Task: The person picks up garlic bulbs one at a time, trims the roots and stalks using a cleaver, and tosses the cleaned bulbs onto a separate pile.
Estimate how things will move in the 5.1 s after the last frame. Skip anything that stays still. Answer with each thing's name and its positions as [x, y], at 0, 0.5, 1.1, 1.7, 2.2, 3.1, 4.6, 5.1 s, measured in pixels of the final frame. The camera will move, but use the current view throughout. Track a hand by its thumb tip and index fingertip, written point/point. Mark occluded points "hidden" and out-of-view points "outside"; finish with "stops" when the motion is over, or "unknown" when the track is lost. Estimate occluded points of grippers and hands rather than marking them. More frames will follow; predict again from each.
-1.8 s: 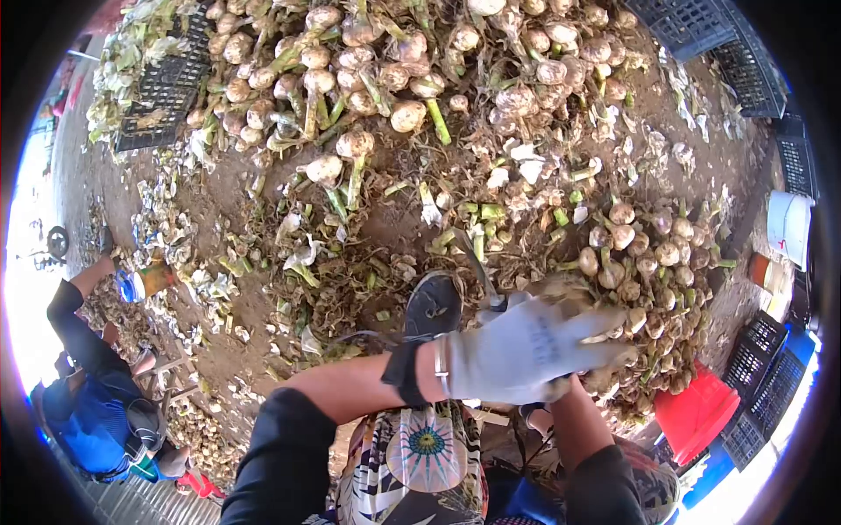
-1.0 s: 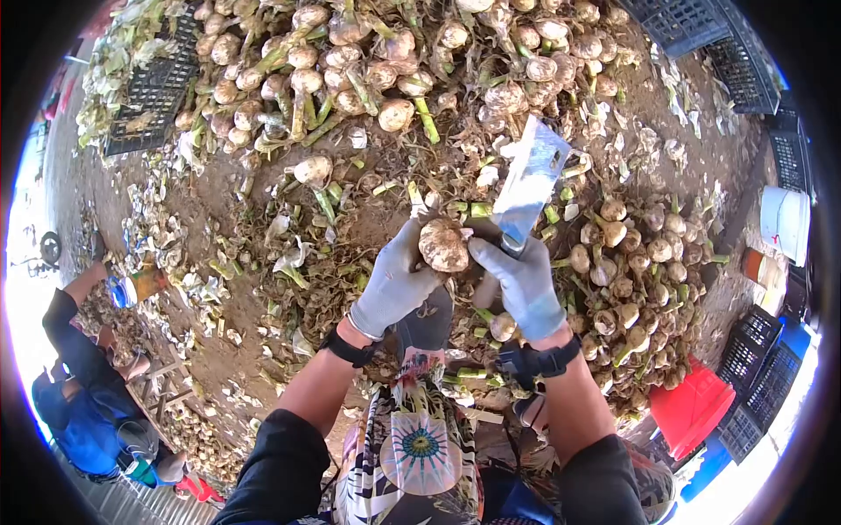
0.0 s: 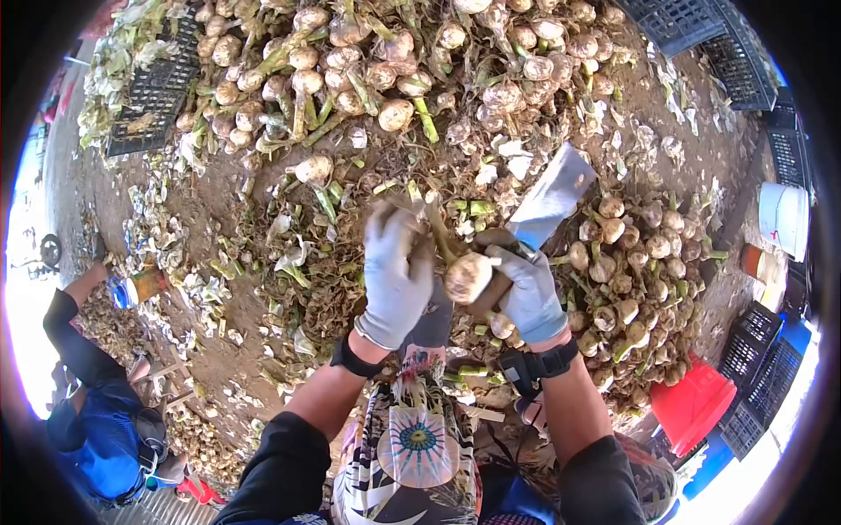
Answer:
steel cleaver: [548, 199] [469, 249] [515, 177] [392, 273] [501, 232] [520, 235] [435, 265] [494, 240]
brownish garlic bulb: [468, 277] [601, 369] hidden hidden hidden hidden hidden hidden
white garlic bulb: [314, 169] [314, 169] [417, 226] [413, 235] [435, 323] hidden hidden hidden
cream garlic bulb: [396, 114] [396, 114] [396, 114] [396, 114] [396, 114] [396, 114] [447, 242] [537, 244]
left hand: [438, 245]/[439, 220] [568, 340]/[591, 296] [408, 238]/[397, 196] [418, 274]/[405, 219] [438, 342]/[457, 298] [483, 167]/[485, 128] [460, 282]/[445, 235] [447, 290]/[455, 269]
right hand: [490, 252]/[481, 241] [466, 296]/[470, 291] [460, 226]/[459, 212] [459, 278]/[458, 270] [502, 256]/[501, 248] [508, 272]/[503, 269] [484, 269]/[482, 262] [489, 260]/[488, 246]

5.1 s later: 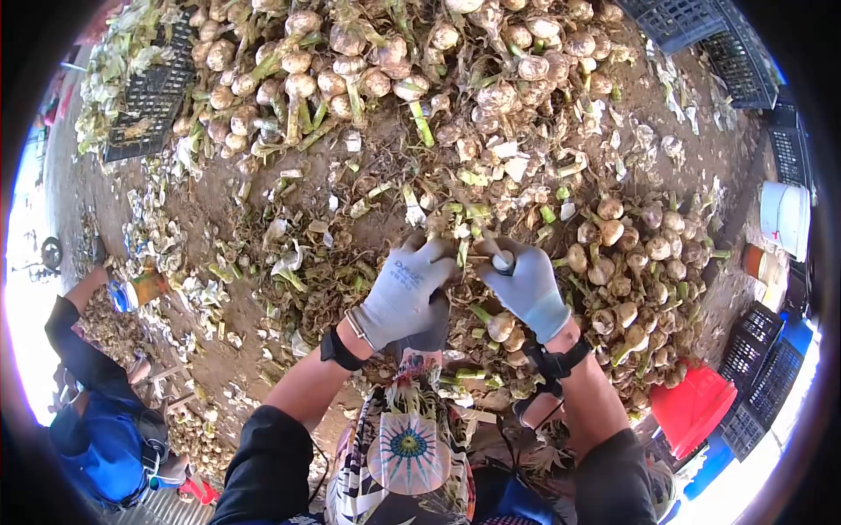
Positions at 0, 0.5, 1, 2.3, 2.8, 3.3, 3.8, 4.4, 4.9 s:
steel cleaver: [489, 244] [541, 232] [581, 223] [428, 256] [429, 272] [499, 242] [475, 259] [517, 208] [560, 194]
cream garlic bulb: [532, 249] [613, 251] hidden hidden hidden hidden hidden hidden hidden
garlic bulb with green stalk: [411, 88] [411, 88] [411, 88] [446, 224] [434, 240] [452, 302] [559, 314] hidden hidden
tan garlic bulb: hidden hidden hidden hidden hidden hidden hidden [404, 104] [486, 237]
pinkish garlic bulb: hidden hidden hidden hidden hidden hidden hidden [429, 92] [441, 104]
mottled purple garlic bulb: [373, 83] [373, 83] [373, 83] [373, 83] [373, 83] [373, 83] [373, 83] [381, 72] [394, 99]
left hand: [441, 295]/[449, 275] [597, 241]/[614, 208] [368, 250]/[358, 221] [437, 275]/[413, 211] [431, 291]/[426, 245] [470, 340]/[463, 291] [527, 348]/[546, 339] [407, 95]/[399, 91] [427, 241]/[407, 199]
right hand: [483, 265]/[482, 251] [515, 279]/[517, 275] [538, 247]/[539, 247] [490, 258]/[487, 242] [482, 275]/[481, 261] [509, 275]/[511, 267] [498, 298]/[509, 303] [484, 257]/[485, 256] [504, 223]/[496, 208]

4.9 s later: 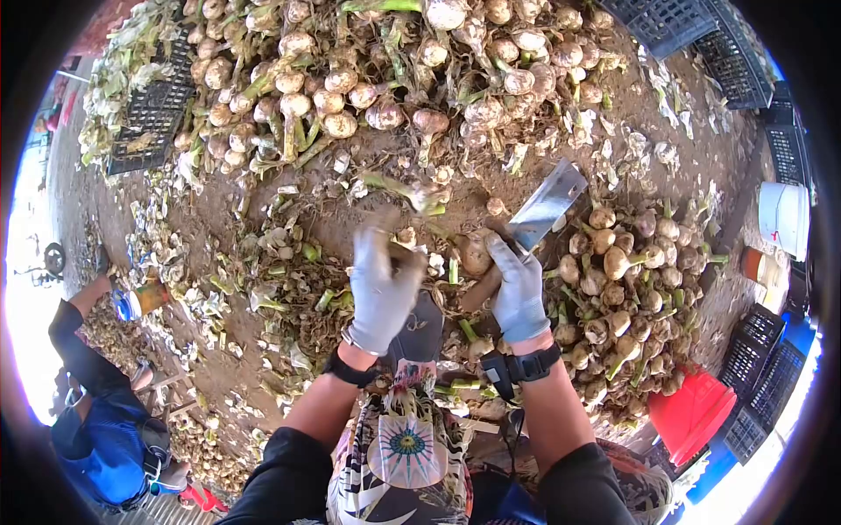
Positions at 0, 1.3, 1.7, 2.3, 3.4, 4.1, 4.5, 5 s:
steel cleaver: [545, 207] [415, 298] [469, 259] [473, 272] [408, 277] [464, 271] [531, 209] [500, 189]
tan garlic bulb: [473, 252] [430, 266] [440, 287] [579, 362] hidden hidden hidden hidden
small garlic bulb with stalk: [426, 197] [426, 197] [426, 197] [426, 197] [420, 257] hidden hidden hidden
pinkish garlic bulb: [430, 121] [430, 121] [430, 121] [430, 121] [430, 121] [430, 121] [441, 134] [443, 229]
left hand: [415, 257]/[395, 217] [440, 301]/[437, 256] [442, 318]/[448, 268] [529, 352]/[580, 331] [425, 282]/[419, 244] [527, 347]/[554, 329] [431, 162]/[422, 156] [452, 256]/[446, 219]
right hand: [490, 238]/[483, 223] [478, 296]/[472, 281] [488, 292]/[491, 276] [475, 309]/[476, 303] [462, 288]/[460, 273] [520, 306]/[526, 306] [497, 249]/[498, 244] [473, 245]/[478, 226]

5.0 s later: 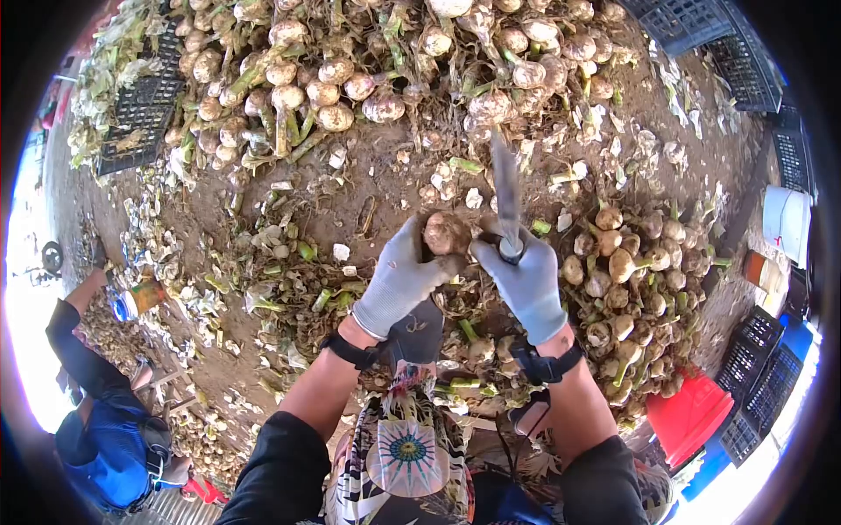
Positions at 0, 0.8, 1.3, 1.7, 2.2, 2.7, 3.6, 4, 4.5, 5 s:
steel cleaver: [506, 190] [426, 277] [430, 250] [490, 254] [563, 196] [424, 275] [461, 234] [473, 255] [545, 186] [425, 256]
pinkish garlic bulb: [445, 234] [445, 254] hidden hidden hidden hidden hidden hidden hidden hidden
mottled purple garlic bulb: [382, 108] [382, 108] [382, 108] [382, 108] [459, 214] [444, 244] [540, 336] [585, 383] hidden hidden
garlic bulb with purple-green stalk: [359, 87] [359, 87] [359, 87] [359, 87] [359, 87] [359, 87] [359, 87] [359, 87] [412, 120] [447, 229]
left hand: [454, 261]/[448, 221] [439, 294]/[423, 233] [430, 299]/[453, 285] [471, 182]/[479, 145] [465, 224]/[452, 193] [438, 288]/[422, 227] [425, 321]/[437, 304] [556, 365]/[588, 343] [413, 152]/[413, 150] [439, 266]/[437, 219]
right hand: [477, 250]/[482, 230] [487, 284]/[486, 276] [479, 284]/[480, 269] [471, 308]/[475, 295] [490, 238]/[490, 221] [492, 285]/[492, 266] [492, 277]/[492, 268] [460, 299]/[465, 297] [499, 231]/[496, 224] [487, 262]/[490, 247]

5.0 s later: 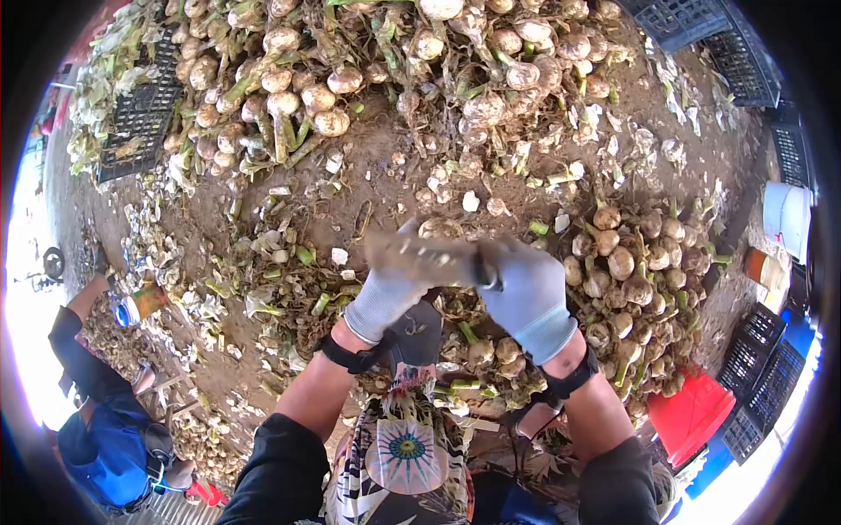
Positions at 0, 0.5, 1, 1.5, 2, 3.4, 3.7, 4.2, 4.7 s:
steel cleaver: [420, 260] [499, 230] [490, 230] [482, 231] [494, 164] [445, 278] [508, 234] [467, 175] [396, 282]
garlic bulb with purple-green stalk: [440, 234] [426, 311] [397, 299] hidden hidden hidden hidden hidden hidden
round cream garlic bulb: [331, 122] [331, 122] [331, 122] [331, 120] [420, 232] hidden hidden hidden hidden
round tan garlic bulb: [318, 97] [318, 97] [318, 97] [318, 97] [318, 97] [318, 97] [339, 143] [407, 238] [413, 255]
left hand: [436, 269]/[433, 223] [457, 326]/[455, 276] [447, 316]/[461, 306] [342, 143]/[308, 134] [440, 266]/[432, 214] [540, 372]/[580, 349] [349, 162]/[324, 128] [417, 269]/[409, 217] [420, 293]/[412, 245]
right hand: [483, 265]/[485, 250] [521, 269]/[524, 261] [489, 310]/[497, 305] [465, 286]/[466, 283] [445, 225]/[446, 210] [487, 301]/[477, 296] [483, 281]/[483, 279] [426, 241]/[428, 228] [458, 288]/[454, 271]

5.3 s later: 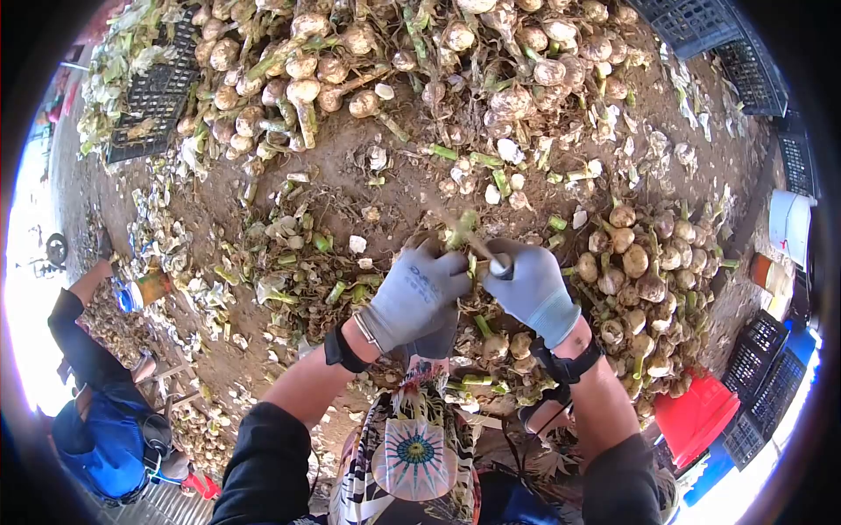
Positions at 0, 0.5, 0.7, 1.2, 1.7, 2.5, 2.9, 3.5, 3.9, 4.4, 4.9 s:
steel cleaver: [463, 232] [507, 250] [521, 215] [507, 158] [427, 264] [466, 269] [508, 215] [420, 253] [466, 215] [512, 206] [498, 234]
small tan garlic bulb: [364, 104] [364, 104] [368, 103] [446, 207] [442, 235] [564, 358] hidden hidden hidden hidden hidden
pale garlic bulb with thick stalk: [302, 91] [302, 91] [302, 91] [302, 91] [302, 91] [302, 91] [311, 94] [439, 226] [435, 276] [432, 243] [394, 254]
left hand: [449, 297]/[464, 281] [482, 171]/[486, 172] [376, 123]/[367, 128] [463, 235]/[456, 207] [433, 268]/[428, 226] [541, 327]/[578, 294] [314, 113]/[293, 110] [427, 264]/[416, 218] [438, 290]/[440, 248] [416, 247]/[432, 229] [402, 244]/[403, 228]
right hand: [491, 266]/[494, 253] [490, 296]/[493, 289] [498, 262]/[501, 256] [470, 223]/[472, 206] [486, 269]/[483, 254] [489, 314]/[491, 307] [490, 264]/[491, 258] [482, 269]/[482, 248] [498, 268]/[501, 257] [462, 265]/[459, 249] [477, 282]/[480, 276]

